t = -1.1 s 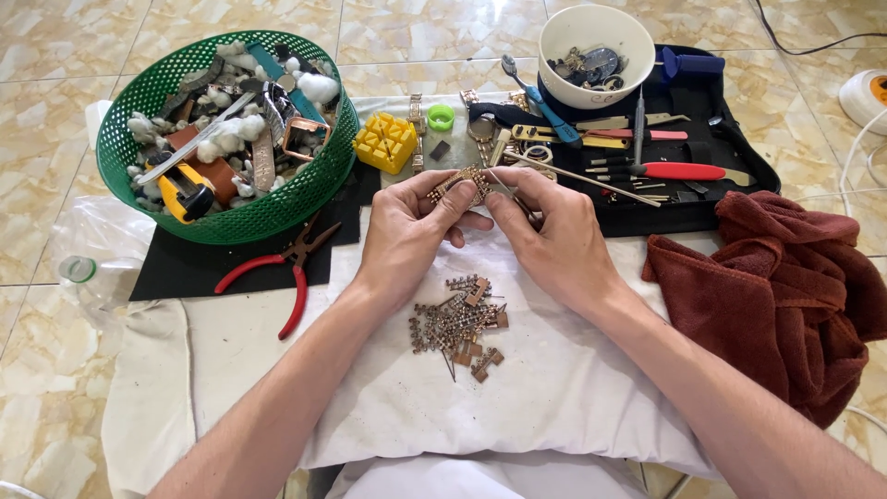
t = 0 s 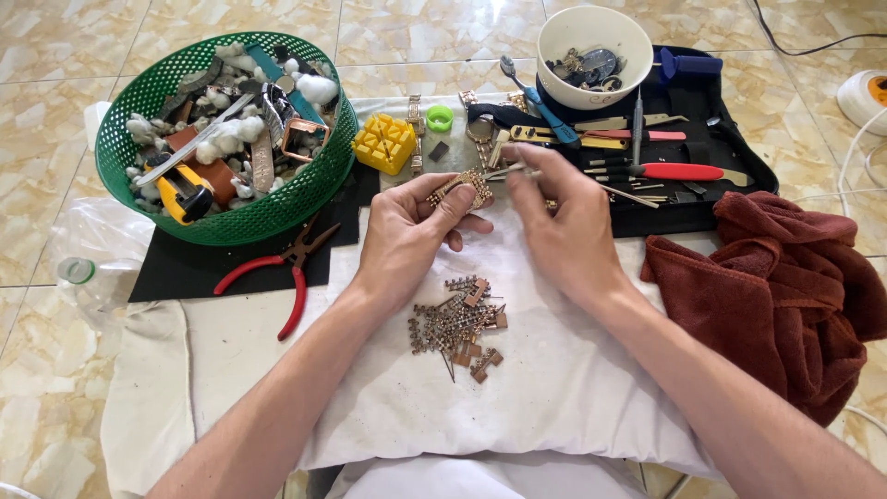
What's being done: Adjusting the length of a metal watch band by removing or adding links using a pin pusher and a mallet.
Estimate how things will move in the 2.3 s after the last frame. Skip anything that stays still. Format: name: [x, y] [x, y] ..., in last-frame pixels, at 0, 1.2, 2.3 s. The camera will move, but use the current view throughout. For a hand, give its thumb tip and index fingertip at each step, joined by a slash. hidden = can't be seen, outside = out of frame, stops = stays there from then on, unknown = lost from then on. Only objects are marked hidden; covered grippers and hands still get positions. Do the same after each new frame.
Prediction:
thin metal pin pusher tool: [507, 171] [505, 189] [505, 181]
right hand: [514, 180]/[497, 146] [495, 200]/[476, 177] [511, 186]/[494, 172]

